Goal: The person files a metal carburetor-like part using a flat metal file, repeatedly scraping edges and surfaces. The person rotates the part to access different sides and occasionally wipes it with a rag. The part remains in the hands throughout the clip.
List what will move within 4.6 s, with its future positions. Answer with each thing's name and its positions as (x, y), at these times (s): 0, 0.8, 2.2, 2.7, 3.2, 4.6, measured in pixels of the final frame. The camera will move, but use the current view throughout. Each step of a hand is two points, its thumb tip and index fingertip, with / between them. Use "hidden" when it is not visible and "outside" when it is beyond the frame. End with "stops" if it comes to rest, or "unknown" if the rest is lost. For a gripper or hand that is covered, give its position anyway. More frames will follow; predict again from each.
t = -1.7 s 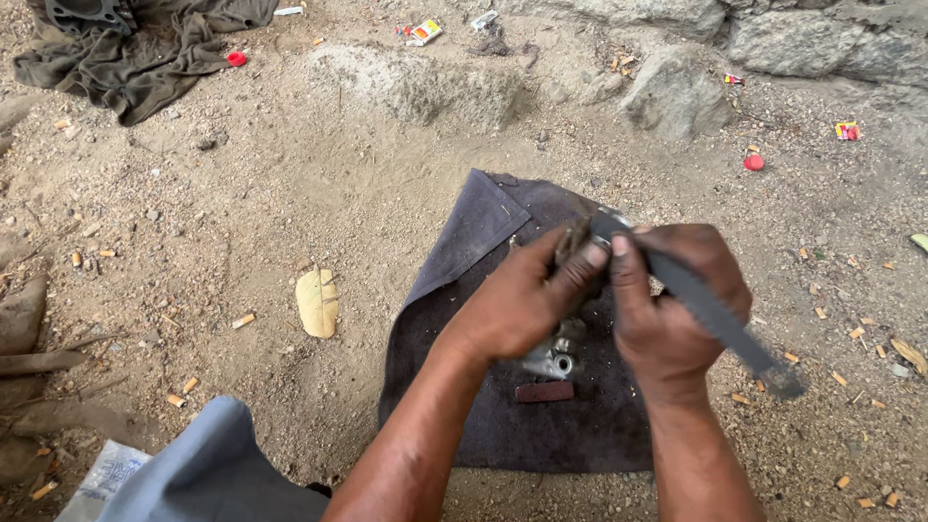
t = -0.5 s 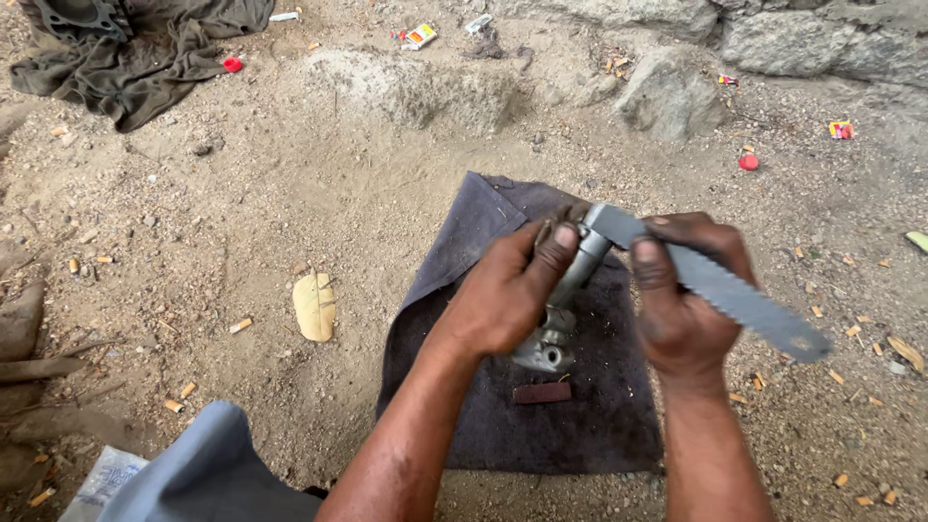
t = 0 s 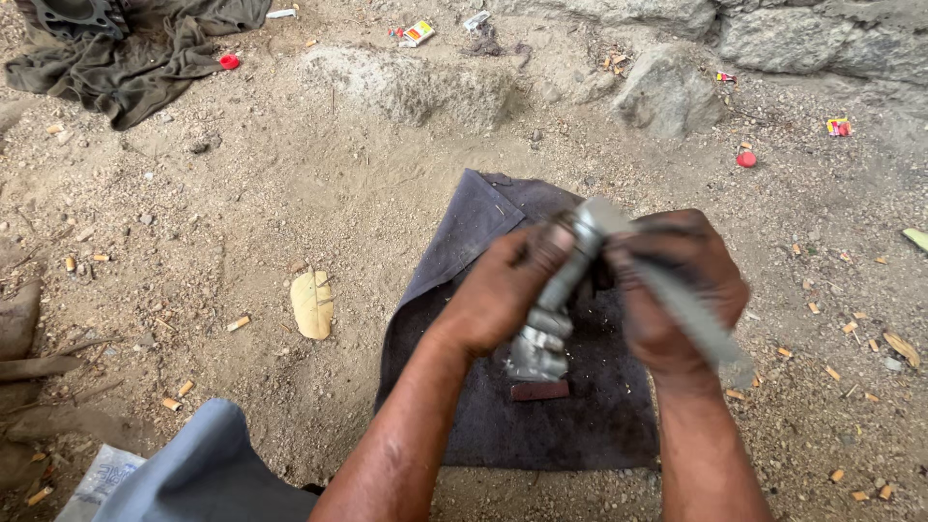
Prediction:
silver metal pipe part with flange: (558, 297) (562, 302) (559, 321) (550, 324) (540, 320) (539, 319)
flat dark metal file blade: (670, 294) (641, 270) (672, 257) (679, 264) (701, 259) (663, 260)
dirty brown rag: hidden hidden (611, 299) (606, 306) (593, 298) (590, 320)
left hand: (565, 236)/(577, 241) (551, 235)/(559, 239) (544, 228)/(591, 257) (541, 228)/(583, 267) (515, 242)/(583, 238) (549, 253)/(557, 235)
right hand: (618, 248)/(625, 248) (601, 231)/(601, 209) (636, 251)/(637, 233) (628, 262)/(630, 246) (663, 239)/(660, 247) (614, 256)/(621, 232)

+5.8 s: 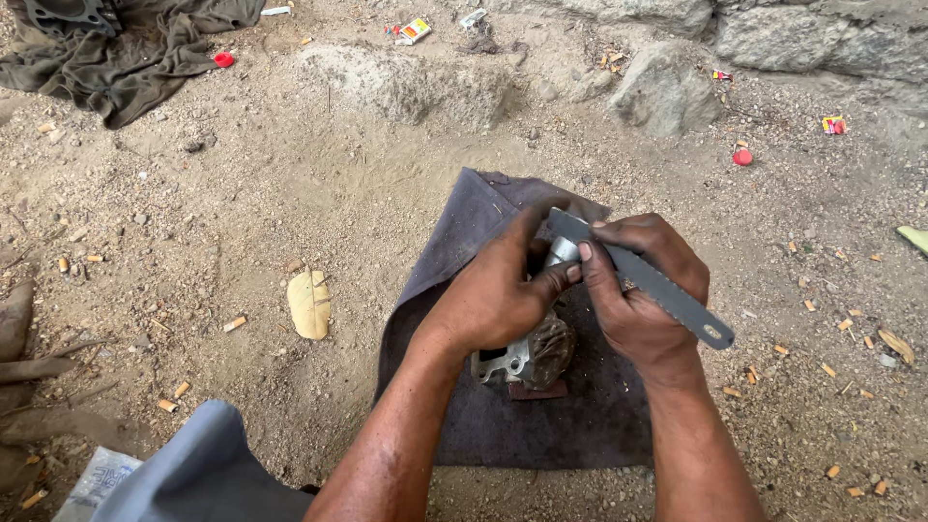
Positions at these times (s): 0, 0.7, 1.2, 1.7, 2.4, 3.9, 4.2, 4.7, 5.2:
silver metal pipe part with flange: (531, 316) (534, 309) (535, 315) (536, 317) (475, 274) (516, 277) (454, 237) (489, 252) (485, 241)
flat dark metal file blade: (642, 276) (699, 252) (687, 267) (703, 274) (621, 346) stops
dirty brown rag: (548, 349) (548, 354) (547, 359) (546, 362) (519, 326) (545, 389) (579, 285) (531, 302) (534, 370)
left hand: (582, 270)/(567, 196) (539, 247)/(578, 218) (556, 260)/(574, 232) (553, 257)/(581, 231) (499, 244)/(494, 224) (539, 262)/(530, 238) (435, 196)/(433, 197) (503, 230)/(490, 222) (502, 226)/(495, 220)
right hand: (588, 245)/(596, 238) (662, 250)/(663, 228) (622, 255)/(624, 244) (628, 259)/(644, 247) (509, 365)/(539, 344) (515, 366)/(519, 348) (612, 280)/(595, 252) (534, 317)/(548, 284) (583, 293)/(547, 284)

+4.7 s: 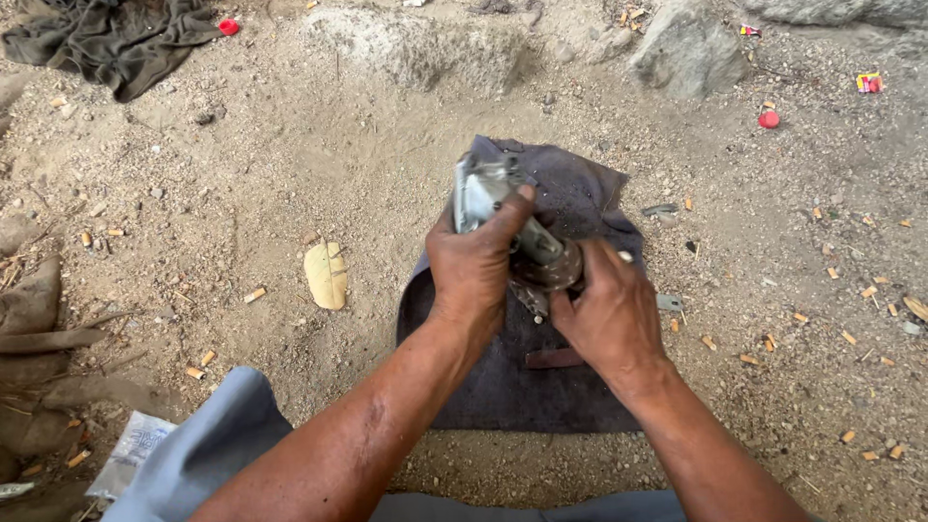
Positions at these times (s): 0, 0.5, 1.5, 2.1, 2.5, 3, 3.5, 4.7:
silver metal pipe part with flange: (510, 218) (507, 206) (533, 217) (538, 238) (512, 245) (525, 225) (487, 195) (508, 290)
dirty brown rag: (551, 270) (554, 336) (569, 287) (566, 303) (564, 275) (605, 265) (525, 278) (537, 285)
left hand: (525, 195)/(511, 187) (526, 189)/(517, 185) (534, 217)/(529, 163) (551, 249)/(543, 219) (506, 202)/(491, 198) (518, 188)/(498, 187) (444, 169)/(444, 174) (503, 271)/(489, 258)
right hand: (555, 285)/(569, 251) (605, 260)/(568, 251) (605, 226)/(585, 242) (611, 232)/(591, 236) (591, 263)/(583, 242) (682, 227)/(676, 215) (618, 265)/(604, 204) (655, 315)/(661, 285)

